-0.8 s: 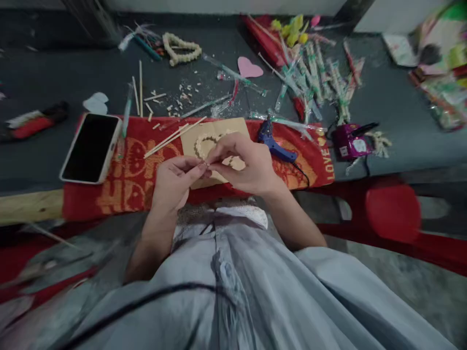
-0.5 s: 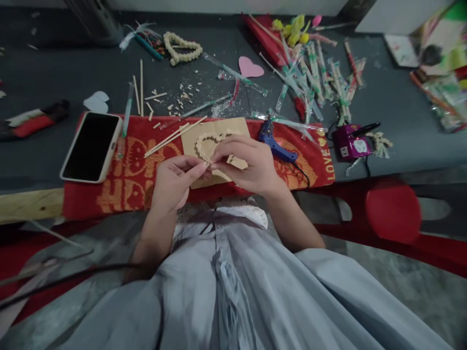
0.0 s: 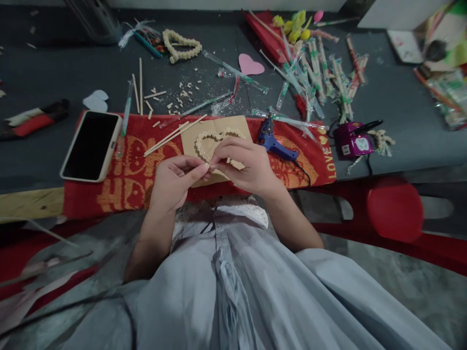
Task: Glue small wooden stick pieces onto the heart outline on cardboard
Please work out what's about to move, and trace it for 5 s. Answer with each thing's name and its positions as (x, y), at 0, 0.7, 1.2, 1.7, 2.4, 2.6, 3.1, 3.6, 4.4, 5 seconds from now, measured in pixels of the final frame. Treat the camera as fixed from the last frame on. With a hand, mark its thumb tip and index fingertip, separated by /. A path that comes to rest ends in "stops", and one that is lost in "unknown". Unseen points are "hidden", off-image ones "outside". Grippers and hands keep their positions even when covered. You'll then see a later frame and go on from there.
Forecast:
small cluster of wooden stick pieces: (209, 165) (209, 163) (208, 164) (210, 166) (197, 159) (198, 158) (208, 162) (197, 153) (203, 166) (206, 169)
left hand: (213, 168)/(205, 167) (212, 164)/(204, 158) (209, 166)/(210, 163) (215, 166)/(210, 168) (201, 155)/(197, 163) (200, 152)/(197, 162) (210, 159)/(205, 162) (198, 153)/(191, 155) (208, 165)/(195, 166) (212, 174)/(203, 178)
right hand: (216, 161)/(212, 168) (212, 164)/(214, 166) (208, 166)/(212, 168) (213, 169)/(208, 170) (211, 169)/(220, 165) (213, 168)/(217, 168) (208, 164)/(208, 167) (221, 156)/(224, 160) (200, 167)/(215, 162) (206, 174)/(221, 170)

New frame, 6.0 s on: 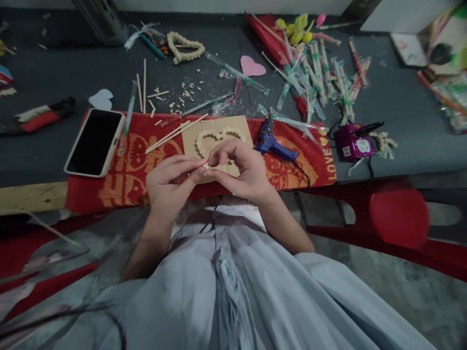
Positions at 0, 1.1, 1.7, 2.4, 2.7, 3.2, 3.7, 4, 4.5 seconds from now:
blue hot glue gun: (271, 142) (271, 142) (271, 142) (271, 138) (303, 116) (324, 105) (341, 104) (346, 102) (366, 105)
small cluster of wooden stick pieces: (206, 166) (210, 166) (211, 162) (222, 163) (221, 162) (241, 133) hidden hidden hidden
left hand: (208, 168)/(204, 164) (209, 167)/(208, 165) (215, 160)/(205, 160) (230, 165)/(218, 160) (230, 163)/(219, 159) (246, 138)/(241, 134) (287, 88)/(290, 89) (296, 87)/(296, 88) (287, 84)/(289, 83)
right hand: (206, 171)/(219, 167) (212, 166)/(223, 168) (252, 178)/(254, 185) (272, 149)/(277, 143) (296, 123)/(295, 134) (313, 110)/(309, 122) (316, 119)/(315, 130) (322, 116)/(321, 128) (336, 119)/(333, 132)

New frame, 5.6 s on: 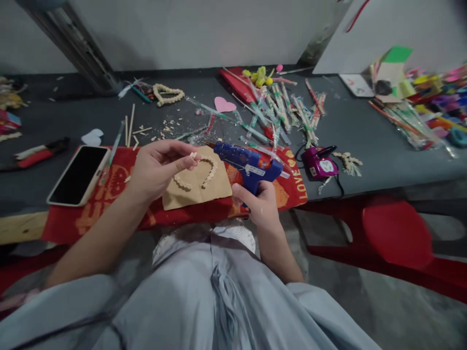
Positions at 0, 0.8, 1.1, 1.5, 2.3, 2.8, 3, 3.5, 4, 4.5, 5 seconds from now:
blue hot glue gun: (248, 164) (209, 166) (207, 166) (203, 169) (200, 169) (207, 186) stops
small cluster of wooden stick pieces: (194, 156) (186, 198) (185, 198) (186, 201) (187, 199) (164, 180) stops
left hand: (202, 161)/(193, 152) (187, 196)/(184, 195) (183, 198)/(183, 196) (190, 202)/(185, 200) (192, 202)/(187, 202) (168, 175)/(164, 182) (168, 175)/(163, 185) stops
right hand: (229, 185)/(230, 183) (176, 203)/(198, 181) (175, 203)/(196, 181) (176, 202)/(191, 184) (179, 202)/(191, 182) (202, 206)/(202, 202) (201, 208)/(203, 212) (201, 208)/(206, 217) stops

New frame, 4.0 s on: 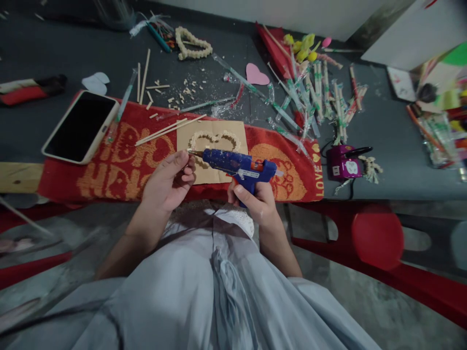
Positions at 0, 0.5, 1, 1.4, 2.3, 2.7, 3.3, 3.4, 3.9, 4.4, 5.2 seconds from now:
blue hot glue gun: (239, 166) (239, 166) (240, 166) (253, 155) (243, 149) stops
small cluster of wooden stick pieces: (188, 151) (188, 151) (187, 150) (183, 146) (174, 136) (171, 135) stops
left hand: (192, 150)/(186, 157) (191, 150)/(186, 157) (194, 148)/(187, 156) (189, 143)/(184, 149) (176, 134)/(173, 140) (172, 135)/(174, 141) (171, 137)/(174, 142) (169, 136)/(174, 141) (166, 134)/(173, 141) (171, 138)/(171, 137) (164, 133)/(168, 137)
right hand: (233, 187)/(232, 199) (232, 186)/(232, 201) (233, 186)/(233, 200) (253, 174)/(248, 178) (208, 100)/(206, 105) (188, 97)/(183, 100) (187, 100)/(182, 106) (187, 101)/(182, 106) (191, 98)/(187, 102) (189, 131)/(177, 124) (176, 135)/(180, 124)

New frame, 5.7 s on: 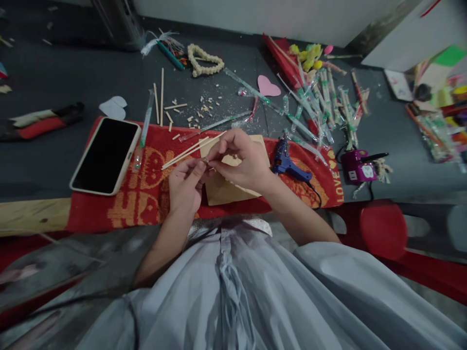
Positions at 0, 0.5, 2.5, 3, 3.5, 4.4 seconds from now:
blue hot glue gun: (287, 162) (287, 162) (308, 145) (345, 149) (330, 155) (265, 183)
small cluster of wooden stick pieces: (205, 161) (207, 162) (231, 165) (247, 171) (269, 189) (244, 212)
left hand: (206, 162)/(200, 163) (209, 163)/(201, 164) (236, 163)/(226, 165) (253, 167)/(238, 171) (281, 191)/(256, 186) (256, 217)/(241, 215)
right hand: (210, 162)/(215, 156) (214, 159)/(212, 165) (303, 157)/(299, 152) (293, 185)/(298, 166) (276, 196)/(269, 169) (239, 219)/(245, 203)

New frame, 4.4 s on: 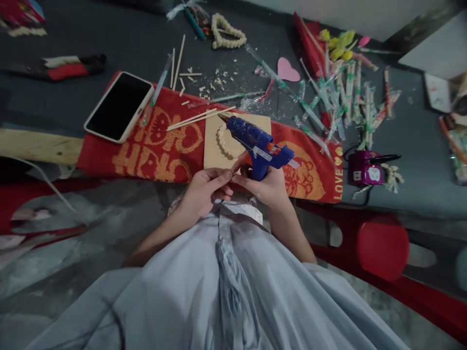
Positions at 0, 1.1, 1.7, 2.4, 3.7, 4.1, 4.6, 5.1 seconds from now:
blue hot glue gun: (255, 143) (249, 194) (281, 179) (277, 184) (286, 171) (274, 171) stops
small cluster of wooden stick pieces: (232, 174) (229, 208) (227, 191) (237, 205) (227, 148) stops
left hand: (240, 173)/(230, 179) (236, 207)/(226, 211) (238, 195)/(226, 192) (248, 215)/(232, 204) (234, 146)/(220, 153) (236, 142)/(223, 153) (238, 146)/(221, 154) (238, 149)/(222, 156)
right hand: (226, 178)/(236, 168) (230, 211)/(234, 200) (244, 201)/(255, 184) (239, 213)/(246, 182) (278, 185)/(265, 183) (269, 186)/(253, 186) (268, 185)/(254, 191) (267, 187)/(259, 196)

